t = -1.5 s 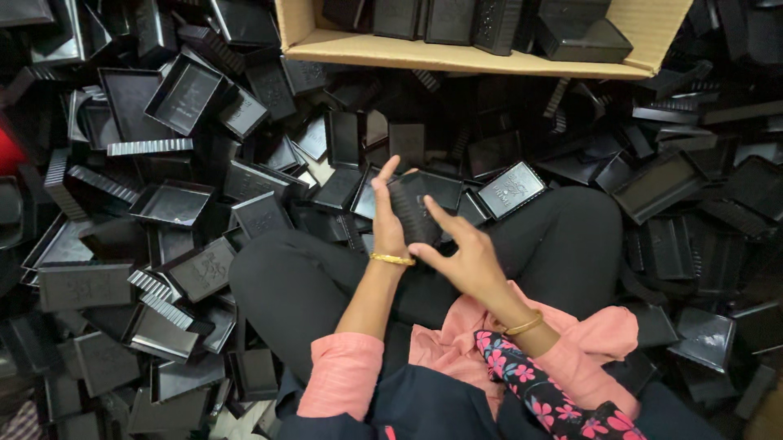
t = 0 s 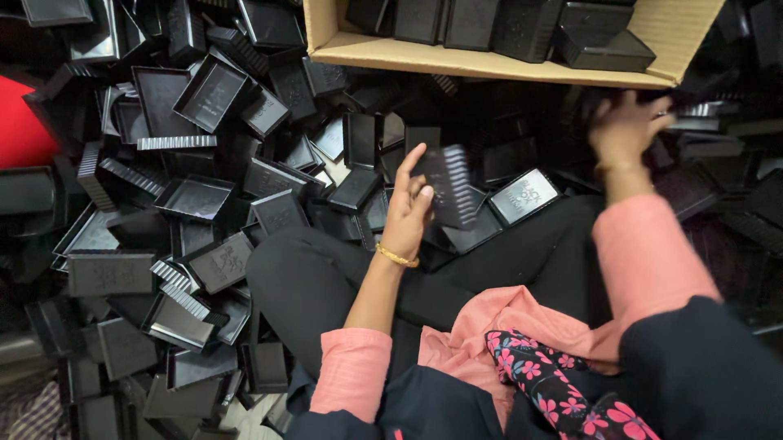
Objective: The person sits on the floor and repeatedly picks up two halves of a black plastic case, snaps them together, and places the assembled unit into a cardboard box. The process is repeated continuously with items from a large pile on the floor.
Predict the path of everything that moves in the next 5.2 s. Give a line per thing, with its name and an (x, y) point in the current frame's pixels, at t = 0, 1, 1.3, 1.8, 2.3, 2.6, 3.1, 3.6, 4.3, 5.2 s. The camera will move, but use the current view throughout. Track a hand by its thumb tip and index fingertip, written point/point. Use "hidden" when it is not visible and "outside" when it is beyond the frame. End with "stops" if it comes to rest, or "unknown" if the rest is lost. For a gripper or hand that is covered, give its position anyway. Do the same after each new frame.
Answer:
black ribbed case base: (450, 187) (444, 226) (442, 229) (450, 236) (465, 221) hidden hidden hidden hidden hidden
black plastic case lid: hidden (491, 246) (475, 231) (461, 238) (462, 235) hidden hidden hidden hidden hidden
black ribbed case base: hidden hidden hidden hidden hidden hidden (454, 185) (442, 214) (456, 233) hidden
black plastic case lid: hidden hidden hidden hidden hidden hidden (608, 160) (583, 229) (471, 231) hidden
left hand: (437, 189)/(422, 148) (427, 183)/(456, 182) (422, 194)/(454, 188) (429, 197)/(454, 194) (415, 182)/(436, 192) (453, 182)/(465, 163) (442, 183)/(437, 153) (404, 176)/(438, 160) (440, 188)/(458, 188) (447, 223)/(439, 189)
right hand: (596, 85)/(633, 64) (511, 226)/(520, 207) (463, 252)/(481, 213) (455, 247)/(460, 221) (483, 250)/(493, 222) (675, 89)/(650, 83) (600, 157)/(623, 147) (605, 259)/(608, 202) (461, 250)/(459, 228) (555, 144)/(554, 125)

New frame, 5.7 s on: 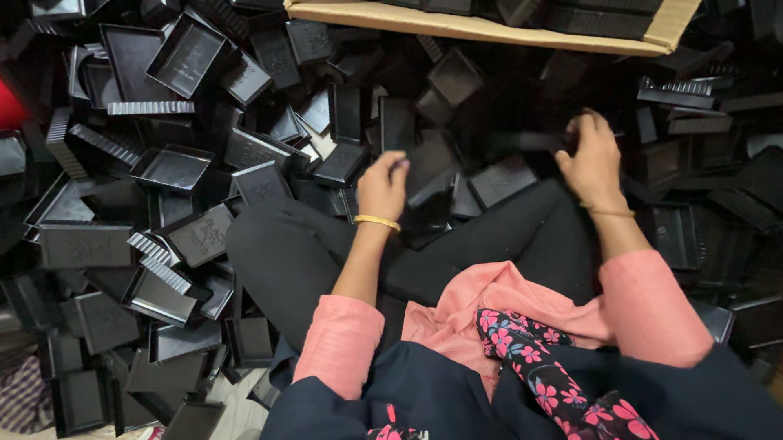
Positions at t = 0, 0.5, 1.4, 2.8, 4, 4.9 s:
black ribbed case base: (427, 171) (403, 168) (465, 212) (461, 213) hidden hidden
black plastic case lid: hidden (604, 212) (484, 217) (484, 216) hidden hidden
black ribbed case base: hidden hidden (417, 203) (417, 203) (419, 205) (465, 199)
black plastic case lid: hidden hidden (555, 124) (555, 124) (555, 124) (488, 198)
left hand: (409, 163)/(406, 156) (408, 194)/(413, 149) (447, 193)/(466, 170) (446, 192)/(472, 172) (425, 186)/(428, 179) (437, 169)/(467, 150)
right hand: (553, 146)/(570, 114) (588, 260)/(598, 225) (469, 243)/(498, 200) (478, 249)/(506, 202) (568, 92)/(559, 71) (464, 240)/(496, 192)

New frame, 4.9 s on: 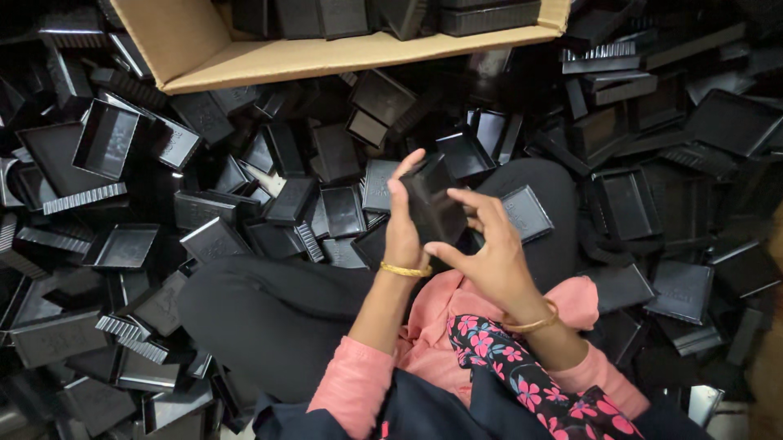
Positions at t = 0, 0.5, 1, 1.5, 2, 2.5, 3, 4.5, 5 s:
black embossed case lid: (524, 214) (524, 214) (524, 214) (524, 214) (524, 214) (524, 214) (524, 214) (524, 214) (573, 191)
black ribbed case base: (425, 205) (442, 228) hidden hidden hidden hidden hidden hidden hidden
black plastic case lid: (440, 203) (440, 243) hidden hidden hidden hidden hidden hidden hidden
black ribbed case base: hidden (438, 193) (438, 193) (424, 202) (448, 210) (492, 230) (501, 239) hidden hidden
black plastic case lid: hidden hidden hidden hidden (566, 227) (536, 231) (593, 219) (524, 308) (524, 308)
left hand: (389, 183)/(419, 154) (395, 185)/(395, 205) outside (438, 191)/(444, 180) (410, 172)/(448, 159) (509, 221)/(503, 174) (506, 229)/(508, 187) (347, 1)/outside (516, 224)/(515, 190)
right hand: (432, 246)/(453, 193) (459, 265)/(467, 232) (602, 101)/(623, 92) (563, 157)/(572, 110) (539, 252)/(578, 195) (542, 269)/(549, 213) (603, 243)/(601, 203) (556, 213)/(572, 178) (584, 207)/(585, 188)

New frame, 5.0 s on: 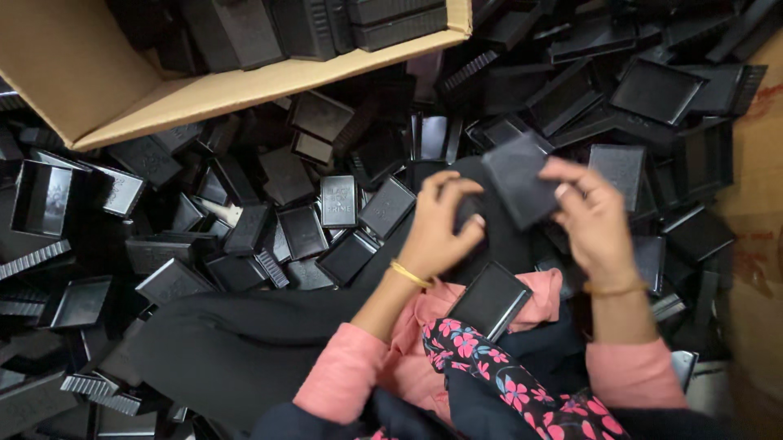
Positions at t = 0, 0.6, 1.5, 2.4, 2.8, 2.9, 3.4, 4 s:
black embossed case lid: (522, 181) (462, 216) hidden hidden hidden hidden hidden hidden
black plastic case lid: (492, 302) (492, 302) (492, 302) (533, 212) (507, 241) stops
black ribbed case base: (465, 210) (446, 223) hidden hidden hidden hidden hidden hidden
black ribbed case base: hidden hidden hidden (410, 228) (405, 226) (403, 227) (422, 234) (454, 221)
black plastic case lid: hidden hidden hidden hidden hidden hidden (523, 84) (469, 221)
left hand: (479, 218)/(473, 186) (429, 180)/(445, 161) (382, 44)/(352, 27) (384, 213)/(387, 177) (354, 187)/(380, 162) (348, 188)/(384, 167) (377, 189)/(415, 173) (431, 186)/(454, 160)
right hand: (544, 192)/(544, 173) (455, 267)/(468, 212) (530, 150)/(552, 103) (567, 231)/(567, 209) (525, 244)/(528, 227) (523, 214)/(525, 200) (519, 100)/(521, 74) (456, 256)/(480, 193)

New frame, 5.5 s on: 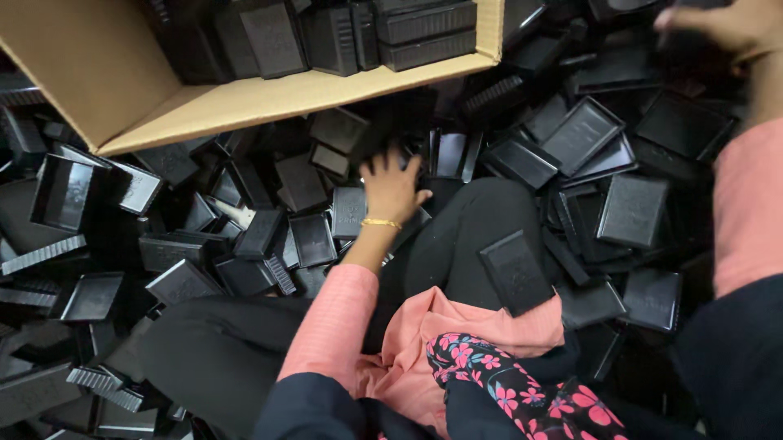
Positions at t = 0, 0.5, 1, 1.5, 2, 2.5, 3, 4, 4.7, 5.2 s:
black ribbed case base: (382, 144) (402, 217) (423, 234) (454, 233) (458, 241) (472, 262) hidden hidden hidden hidden
black plastic case lid: hidden hidden (565, 122) (490, 203) (473, 244) (465, 277) hidden hidden hidden hidden
black ribbed case base: hidden hidden hidden hidden hidden hidden hidden (456, 233) (470, 270) hidden
black embossed case lid: hidden hidden hidden hidden hidden hidden (579, 115) (475, 228) (479, 274) hidden
left hand: (424, 196)/(415, 156) (395, 202)/(394, 175) (381, 193)/(426, 175) (434, 184)/(467, 176) (437, 200)/(466, 190) (429, 205)/(421, 226) (348, 78)/(348, 72) (445, 215)/(460, 183) (467, 214)/(456, 215) (387, 61)/(360, 72)

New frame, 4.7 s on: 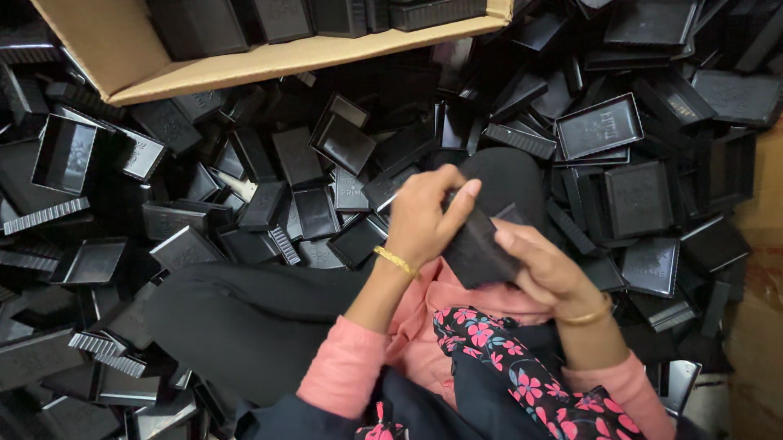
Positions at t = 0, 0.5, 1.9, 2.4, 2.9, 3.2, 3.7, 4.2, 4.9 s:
black ribbed case base: (472, 244) hidden (244, 17) (244, 17) (244, 17) (244, 17) (244, 17) (244, 17) hidden
black embossed case lid: (481, 248) hidden (241, 10) (241, 10) (241, 10) (241, 10) (241, 10) (241, 10) hidden
black ribbed case base: hidden hidden (443, 214) (455, 217) (437, 214) (434, 214) (456, 212) (467, 216) (497, 227)
black plastic case lid: hidden hidden (529, 139) (494, 187) (464, 175) (505, 187) (511, 190) (482, 213) (490, 241)
left hand: (472, 184)/(460, 187) (399, 19)/(371, 32) (405, 173)/(440, 166) (415, 172)/(452, 172) (398, 173)/(439, 171) (388, 174)/(430, 169) (420, 168)/(458, 166) (442, 172)/(475, 166) (461, 166)/(449, 184)
right hand: (489, 245)/(469, 216) (554, 184)/(571, 141) (553, 139)/(550, 119) (511, 215)/(523, 199) (472, 198)/(490, 170) (516, 206)/(535, 164) (501, 222)/(534, 167) (470, 247)/(494, 198) (486, 253)/(497, 226)

